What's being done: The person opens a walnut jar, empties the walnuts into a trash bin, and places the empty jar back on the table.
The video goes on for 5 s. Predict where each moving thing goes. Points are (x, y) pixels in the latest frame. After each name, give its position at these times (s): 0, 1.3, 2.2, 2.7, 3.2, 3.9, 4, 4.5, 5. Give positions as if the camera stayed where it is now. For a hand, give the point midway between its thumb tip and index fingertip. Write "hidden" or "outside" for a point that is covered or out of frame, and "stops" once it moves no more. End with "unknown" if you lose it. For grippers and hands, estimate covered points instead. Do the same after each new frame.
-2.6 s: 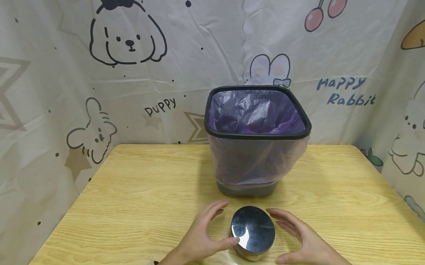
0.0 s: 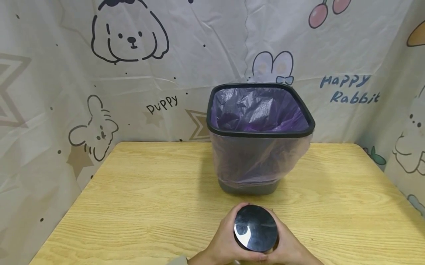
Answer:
left hand: (255, 225) (255, 226) (255, 227) (257, 230) (259, 237) stops

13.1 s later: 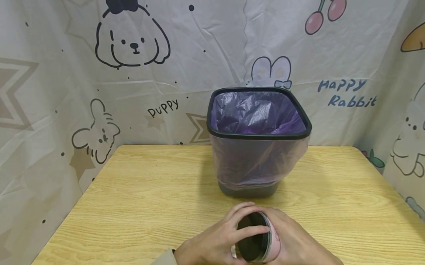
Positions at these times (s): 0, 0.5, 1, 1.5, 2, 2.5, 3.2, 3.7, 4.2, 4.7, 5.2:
left hand: (259, 244) (258, 243) (259, 242) (258, 241) (258, 241) (257, 241) (258, 241) (256, 234) (257, 236) (259, 239) (260, 244)

